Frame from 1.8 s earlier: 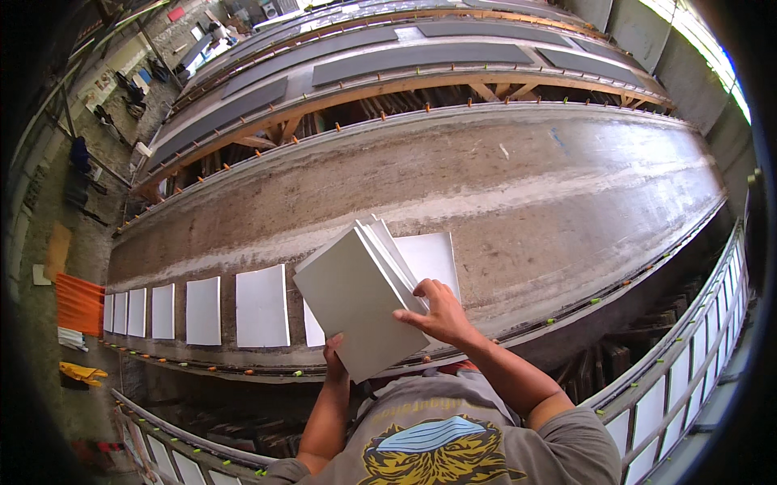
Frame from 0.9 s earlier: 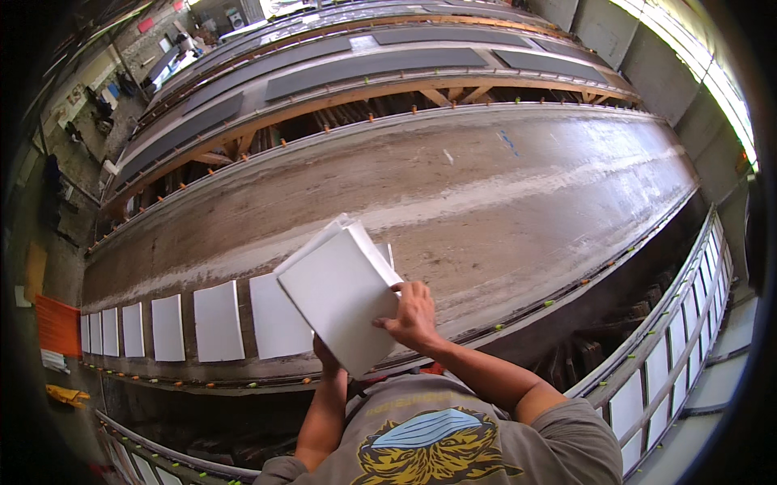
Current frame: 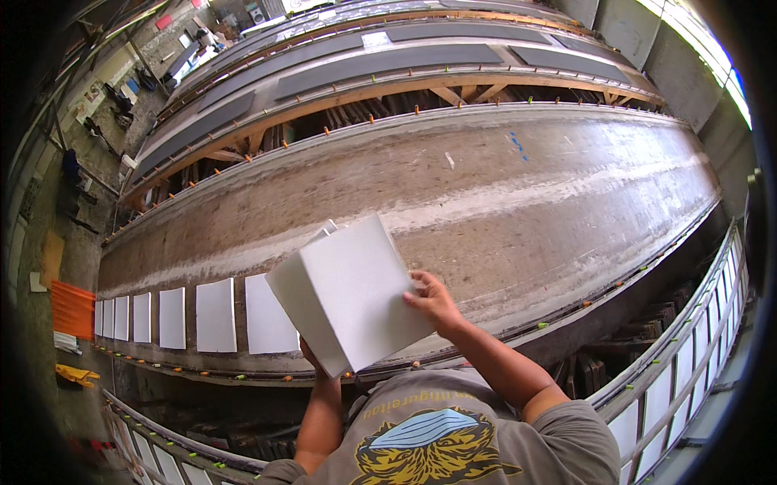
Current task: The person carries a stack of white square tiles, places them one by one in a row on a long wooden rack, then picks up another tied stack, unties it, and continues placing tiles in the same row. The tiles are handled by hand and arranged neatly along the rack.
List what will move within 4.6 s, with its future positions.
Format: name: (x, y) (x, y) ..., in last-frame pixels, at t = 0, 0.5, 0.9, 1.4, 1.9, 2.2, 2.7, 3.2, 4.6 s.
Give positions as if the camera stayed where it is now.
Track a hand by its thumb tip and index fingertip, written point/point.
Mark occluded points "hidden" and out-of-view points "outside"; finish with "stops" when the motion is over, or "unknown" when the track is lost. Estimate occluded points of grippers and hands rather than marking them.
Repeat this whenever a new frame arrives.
stack of white tiles: (303, 303) (323, 309) (329, 310) (317, 322) (314, 323) (330, 316) (374, 303) (354, 304) (427, 292)
white square tile: (363, 289) (440, 266) (436, 275) (398, 288) stops
white square tile: hidden hidden hidden hidden hidden hidden hidden (414, 279) (499, 258)
left hand: (302, 331)/(314, 314) (294, 340)/(305, 325) (298, 345)/(310, 331) (291, 358)/(302, 344) (284, 359)/(295, 347) (300, 348)/(313, 335) (345, 334)/(361, 316) (342, 323)/(362, 312) (383, 332)/(399, 306)
right hand: (405, 293)/(406, 275) (468, 270)/(472, 257) (461, 278)/(464, 266) (402, 322)/(399, 295) (386, 338)/(370, 310) (396, 303)/(403, 295) (408, 316)/(430, 298) (456, 284)/(459, 271) (522, 267)/(530, 252)

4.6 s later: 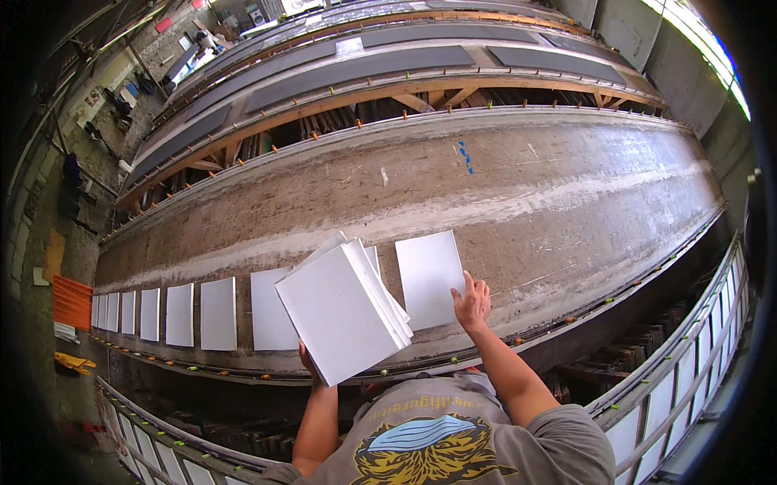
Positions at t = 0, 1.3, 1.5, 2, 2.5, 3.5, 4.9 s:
stack of white tiles: (342, 310) (394, 295) (398, 293) (424, 298) (438, 293) (452, 271) (510, 287)
white square tile: hidden (484, 232) (516, 235) (499, 263) (500, 264) hidden (475, 275)
white square tile: hidden hidden hidden hidden hidden (523, 278) (561, 249)
left hand: (297, 343)/(314, 321) (356, 322)/(371, 328) (358, 328)/(377, 318) (388, 338)/(402, 322) (401, 329)/(415, 311) (464, 308)/(474, 297) (499, 326)/(497, 310)
right hand: (455, 292)/(466, 276) (521, 254)/(521, 244) (546, 250)/(546, 240) (527, 271)/(529, 261) (524, 279)/(532, 264) (544, 269)/(551, 265) (574, 238)/(577, 233)

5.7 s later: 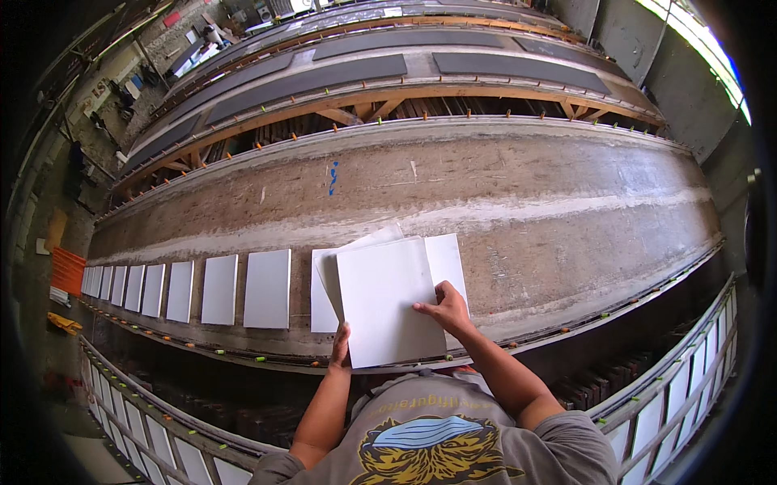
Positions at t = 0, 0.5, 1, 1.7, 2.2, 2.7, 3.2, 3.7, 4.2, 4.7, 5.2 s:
stack of white tiles: (379, 301) (350, 289) (412, 286) (427, 302) (440, 302) (451, 280) (481, 272) (497, 289) (520, 281) (545, 270) hidden
white square tile: hidden (407, 297) (504, 249) (498, 269) (501, 269) (492, 272) (482, 275) stops
white square tile: hidden hidden hidden hidden hidden (510, 283) (578, 244) (567, 257) (567, 257) (605, 243) (605, 243)
left hand: (345, 324)/(363, 316) (367, 321)/(366, 312) (389, 316)/(395, 307) (404, 334)/(405, 323) (416, 335)/(418, 323) (458, 306)/(455, 300) (464, 298)/(460, 294) (489, 316)/(480, 311) (499, 309)/(495, 299) (518, 289)/(515, 285) (536, 281)/(533, 279)
right hand: (418, 304)/(436, 296) (449, 292)/(459, 286) (541, 247)/(542, 241) (526, 263)/(530, 256) (507, 291)/(512, 270) (538, 288)/(544, 281) (603, 255)/(608, 249) (588, 256)/(591, 247) (583, 262)/(591, 251) (579, 275)/(583, 262) (610, 264)/(617, 252)

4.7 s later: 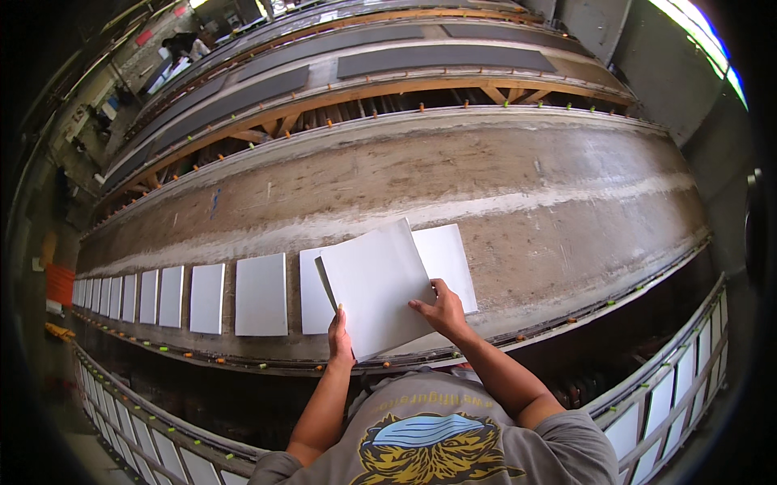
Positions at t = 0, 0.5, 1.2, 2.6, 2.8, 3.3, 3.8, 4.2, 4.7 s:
white square tile: hidden (454, 267) (517, 252) (522, 255) stops
white square tile: hidden (376, 289) (428, 284) (541, 250) (577, 243) (576, 243) (576, 243) (584, 239) (584, 239)
left hand: (340, 311)/(351, 305) (367, 303)/(369, 299) (399, 310)/(398, 303) (513, 271)/(508, 268) (537, 280)/(524, 276) (545, 295)/(528, 288) (543, 296)/(526, 291) (506, 299)/(491, 293) (403, 310)/(396, 305)
right hand: (412, 302)/(431, 284) (485, 285)/(502, 268) (539, 263)/(552, 245) (564, 256)/(570, 245) (596, 250)/(600, 240) (592, 248)/(595, 239) (591, 252)/(599, 242) (561, 263)/(572, 247) (458, 290)/(466, 265)

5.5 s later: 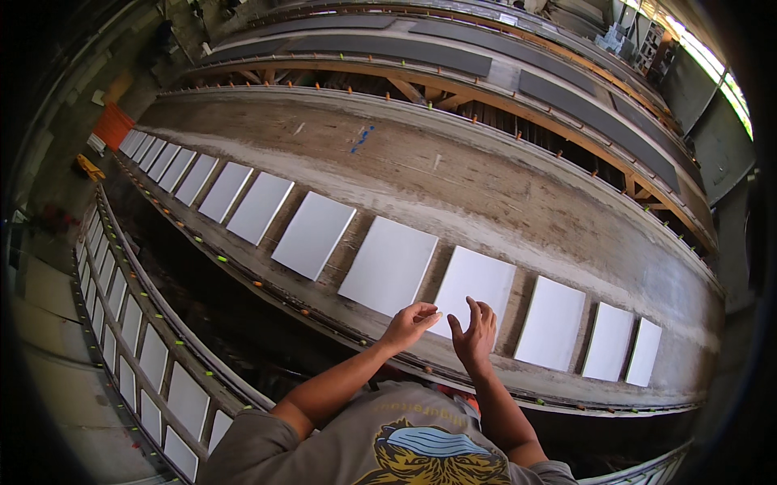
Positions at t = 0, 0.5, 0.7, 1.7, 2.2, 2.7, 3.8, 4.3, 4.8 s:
left hand: (437, 316)/(436, 310) (362, 292)/(363, 288) (333, 275)/(338, 273) (216, 219)/(223, 221) (189, 199)/(195, 201) (166, 191)/(172, 192) (143, 169)/(148, 170) (139, 165)/(143, 166) (135, 158)/(138, 158)
right hand: (451, 318)/(471, 298) (378, 287)/(392, 264) (346, 273)/(361, 251) (234, 224)/(241, 206) (197, 200)/(201, 184) (175, 190)/(177, 175) (149, 172)/(152, 160) (142, 164)/(145, 154) (138, 158)/(140, 149)

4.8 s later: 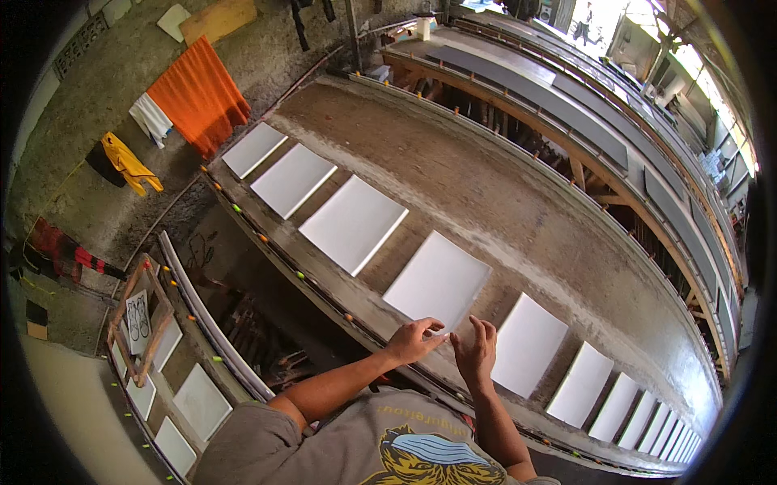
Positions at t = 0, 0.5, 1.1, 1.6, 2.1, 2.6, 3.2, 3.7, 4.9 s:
left hand: (446, 337)/(440, 326) (365, 295)/(366, 292) (283, 220)/(287, 220) (252, 194)/(257, 196) (228, 163)/(235, 166) (222, 148)/(226, 150) (225, 118)/(229, 121) (255, 94)/(258, 97) (340, 76)/(337, 83)
right hand: (453, 336)/(473, 317) (376, 290)/(392, 270) (294, 224)/(308, 206) (259, 193)/(271, 177) (240, 170)/(250, 159) (226, 149)/(237, 141) (225, 121)/(235, 115) (255, 97)/(264, 93) (344, 75)/(353, 73)

